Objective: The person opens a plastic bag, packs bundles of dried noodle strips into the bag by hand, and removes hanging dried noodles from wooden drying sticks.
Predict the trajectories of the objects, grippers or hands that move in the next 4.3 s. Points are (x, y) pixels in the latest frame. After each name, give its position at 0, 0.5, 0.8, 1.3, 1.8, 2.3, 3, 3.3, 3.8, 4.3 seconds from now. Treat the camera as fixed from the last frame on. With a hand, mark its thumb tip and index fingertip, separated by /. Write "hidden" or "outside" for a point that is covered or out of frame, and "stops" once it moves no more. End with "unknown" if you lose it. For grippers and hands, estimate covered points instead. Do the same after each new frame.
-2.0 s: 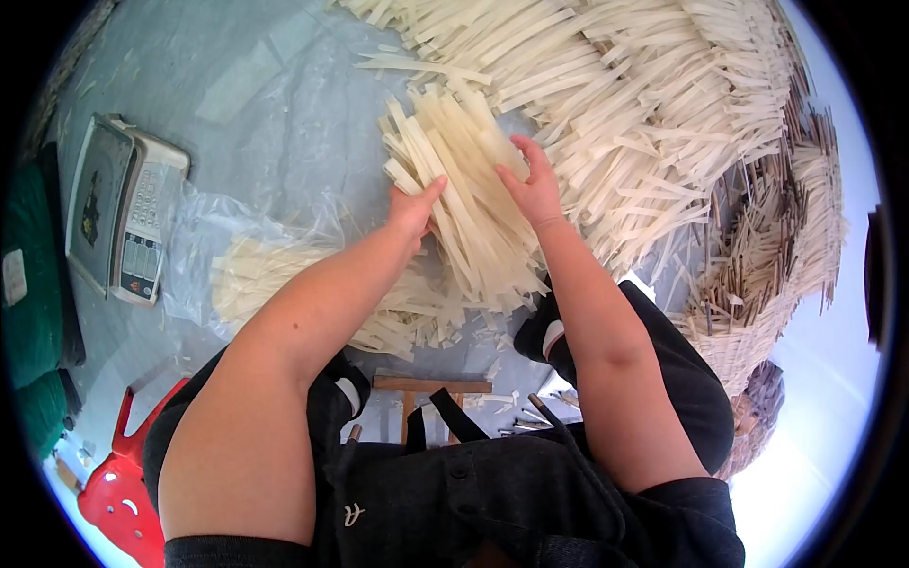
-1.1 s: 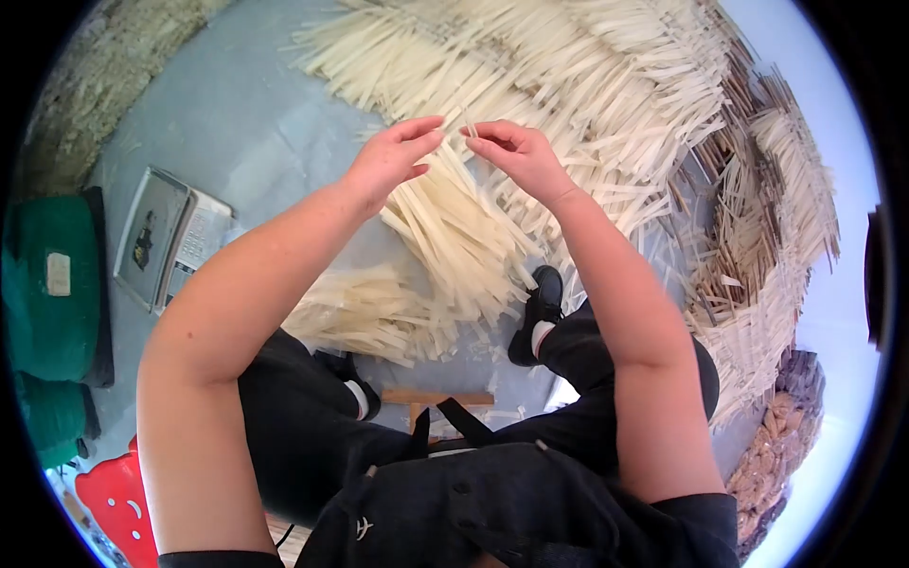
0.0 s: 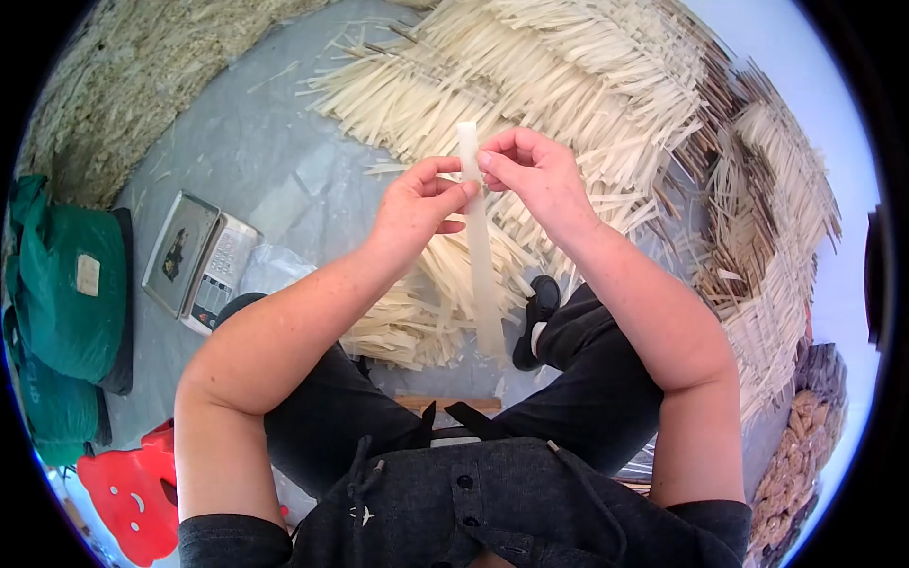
bundle of dried noodle strips: (457, 270) (457, 270) (457, 270) (457, 270) (457, 270) (457, 270) (442, 237) (435, 238) (432, 230) (435, 225)
wide dried noodle strip: (479, 234) (489, 259) (483, 248) (473, 249) (468, 257) (445, 230) hidden hidden hidden hidden
left hand: (472, 184)/(467, 174) (485, 194)/(463, 154) (481, 204)/(465, 156) (478, 190)/(461, 163) (470, 184)/(469, 187) (424, 167)/(432, 182) (426, 242)/(419, 249) (420, 239)/(425, 245) (430, 234)/(433, 242) (425, 242)/(418, 246)
right hand: (486, 156)/(485, 156) (486, 161)/(485, 166) (476, 168)/(479, 176) (481, 150)/(480, 155) (478, 165)/(485, 163) (468, 210)/(463, 182) (448, 213)/(455, 187) (434, 242)/(452, 203) (432, 261)/(443, 212) (451, 242)/(454, 197)

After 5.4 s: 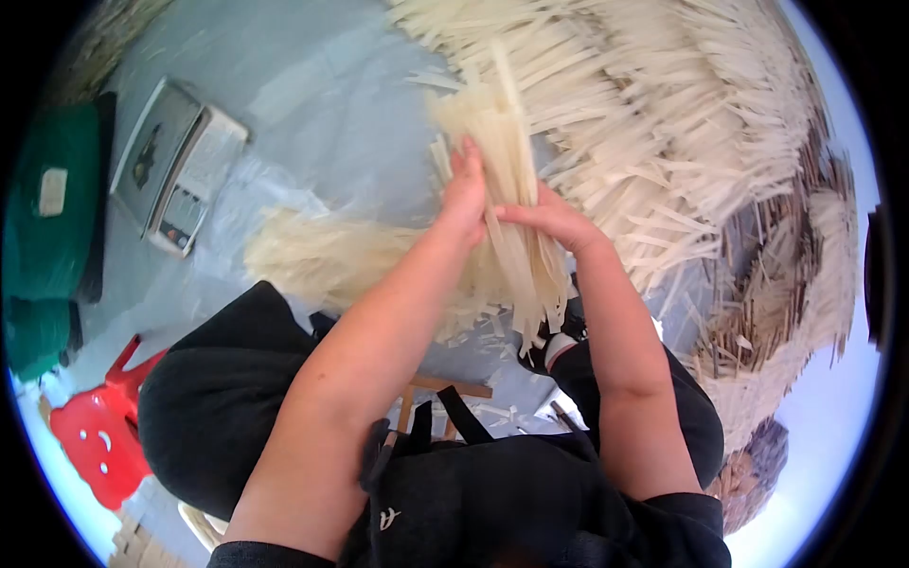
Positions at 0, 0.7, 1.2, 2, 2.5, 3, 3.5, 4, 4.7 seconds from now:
clear plastic bag of noodles: (291, 241) (291, 241) (263, 253) (237, 242) (228, 233) (245, 243) (220, 247) (226, 258) (289, 257)
bundle of dried noodle strips: (508, 192) (468, 263) (446, 248) (382, 282) (377, 268) (371, 257) (331, 229) (316, 240) (318, 251)
left hand: (458, 138)/(482, 145) (457, 137)/(473, 145) (358, 272)/(346, 240) (280, 200)/(292, 190) (274, 243)/(290, 224) (311, 288)/(320, 276) (295, 280)/(303, 277) (288, 304)/(303, 297) (224, 260)/(231, 255)
right hand: (498, 213)/(500, 166) (456, 227)/(446, 161) (448, 253)/(439, 214) (409, 319)/(383, 265) (414, 304)/(390, 249) (409, 296)/(381, 246) (322, 256)/(299, 218) (300, 289)/(287, 252) (401, 227)/(415, 212)

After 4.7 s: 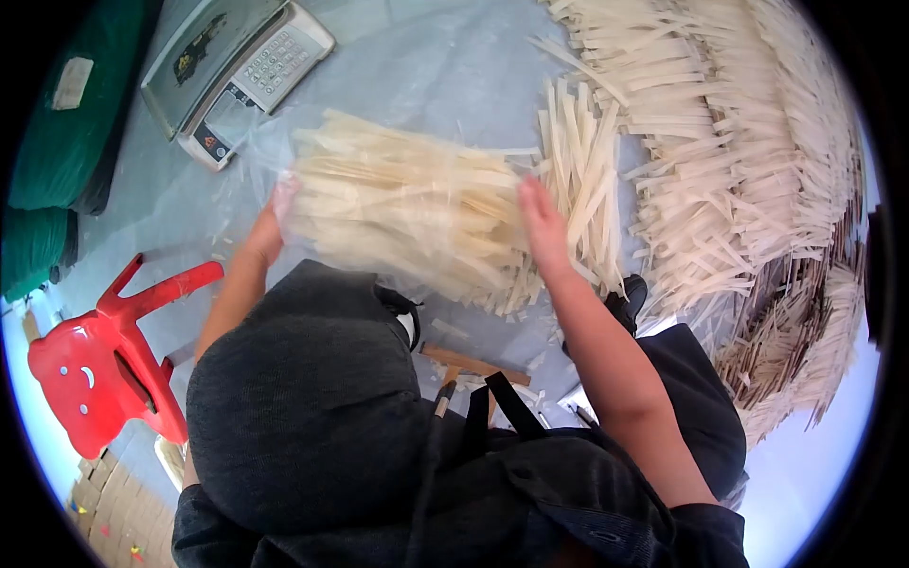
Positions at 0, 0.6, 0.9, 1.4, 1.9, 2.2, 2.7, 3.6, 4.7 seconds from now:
clear plastic bag of noodles: (362, 192) (385, 199) (391, 198) (395, 182) stops
bundle of dried noodle strips: (582, 177) (582, 177) (582, 177) (582, 177) (582, 177) (582, 177) (582, 177) (582, 174) (610, 190)
single dried noodle strip: hidden hidden hidden (545, 222) (585, 227) (585, 227) (585, 227) hidden hidden
left hand: (276, 180)/(282, 176) (306, 165)/(306, 163) (301, 187)/(303, 181) (299, 188)/(274, 175) (346, 129)/(337, 76) (396, 197)/(395, 161) (397, 193)/(395, 158) stops
right hand: (522, 190)/(529, 178) (540, 251)/(544, 237) (506, 233)/(501, 222) (577, 248)/(569, 232) (644, 256)/(634, 245) (669, 245)/(662, 231) (643, 202)/(632, 206) (586, 150)/(625, 149) (594, 206)/(639, 167)

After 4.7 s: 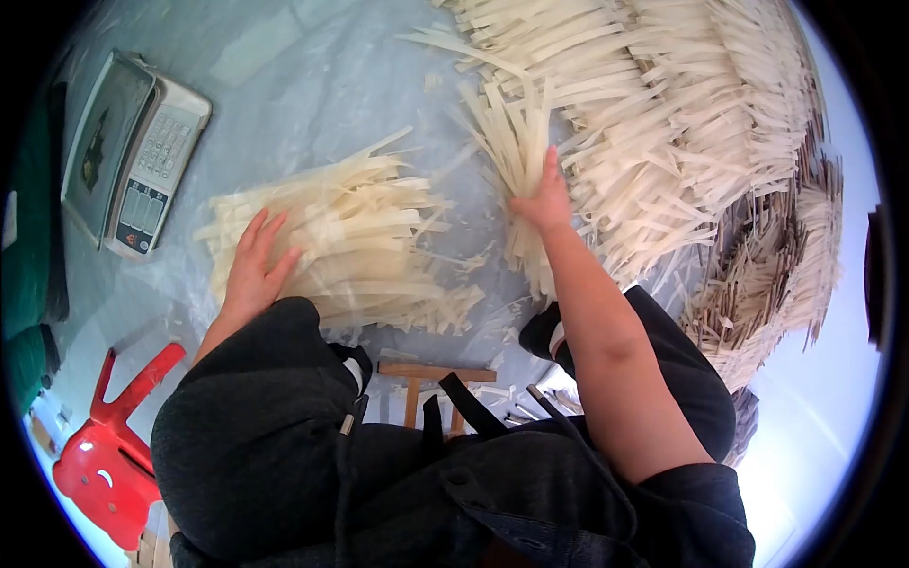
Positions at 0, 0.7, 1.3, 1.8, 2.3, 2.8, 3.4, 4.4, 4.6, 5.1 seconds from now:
bundle of dried noodle strips: (525, 185) (564, 208) (660, 495) (661, 520) (646, 511) (634, 503) (635, 515) (552, 474) (560, 483) (580, 520)
left hand: (293, 254)/(281, 217) (234, 193)/(236, 131) (726, 432)/(704, 353) (705, 475)/(707, 413) (698, 462)/(694, 427) (687, 452)/(682, 418) (689, 463)/(691, 409) (602, 391)/(617, 377) (618, 392)/(629, 388) (629, 386)/(641, 386)
right hand: (515, 202)/(557, 147) (550, 215)/(566, 165) (603, 481)/(703, 329) (863, 345)/(848, 268) (802, 340)/(775, 280) (848, 298)/(825, 215) (814, 338)/(752, 308) (613, 427)/(636, 376) (674, 462)/(692, 407) (626, 514)/(625, 489)

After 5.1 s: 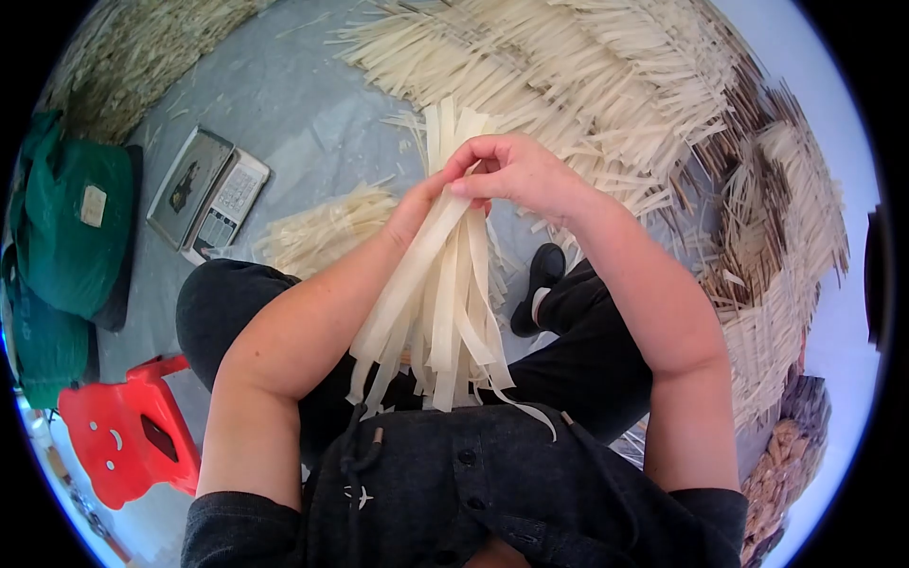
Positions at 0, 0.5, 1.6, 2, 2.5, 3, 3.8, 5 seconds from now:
clear plastic bag of noodles: (298, 241) (298, 241) (298, 241) (298, 241) (290, 221) (280, 230) (236, 218) (245, 221)
bundle of dried noodle strips: (447, 239) (453, 233) (387, 103) (401, 173) (386, 202) (375, 223) (346, 216) (332, 214)
left hand: (456, 167)/(478, 177) (449, 152)/(491, 181) (384, 34)/(400, 54) (357, 171)/(366, 181) (348, 239)/(335, 235) (276, 222)/(278, 219) (295, 205)/(301, 203) (287, 201)/(289, 200)
right hand: (456, 195)/(448, 183) (509, 114)/(504, 106) (356, 113)/(369, 64) (381, 175)/(392, 144) (380, 207)/(384, 175) (393, 233)/(384, 206) (373, 212)/(353, 196) (332, 224)/(309, 214)

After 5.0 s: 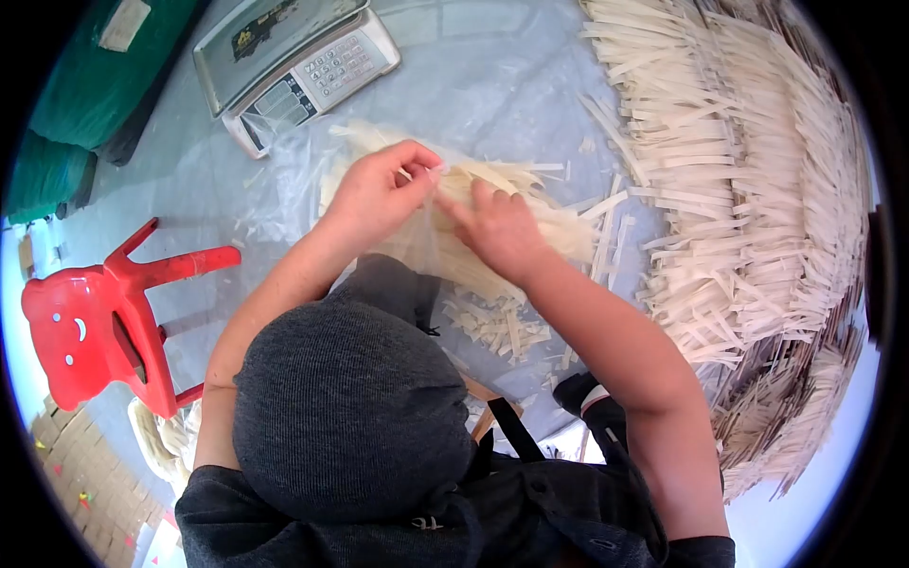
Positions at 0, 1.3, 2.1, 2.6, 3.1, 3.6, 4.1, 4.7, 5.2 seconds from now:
clear plastic bag of noodles: (348, 192) (388, 196) (391, 188) (412, 178) stops
bundle of dried noodle strips: (476, 206) (441, 181) (432, 171) (446, 168) hidden hidden hidden hidden hidden
thin dried noodle strip: (604, 207) (604, 207) (604, 207) (574, 222) (645, 218) hidden hidden hidden hidden
small bunch of noodle strips: (611, 244) (611, 244) (611, 244) (611, 244) (611, 244) (611, 244) (607, 257) (598, 204) (558, 194)
left hand: (435, 180)/(437, 173) (347, 119)/(351, 133) (284, 161)/(283, 165) (328, 177)/(294, 151) unknown
right hand: (471, 226)/(445, 191) (524, 158)/(535, 145) (539, 131)/(551, 129) (587, 189)/(598, 202) (619, 242)/(629, 245) (679, 211)/(669, 218) (600, 288)/(612, 287) (574, 217)/(577, 218) (540, 215)/(540, 210)

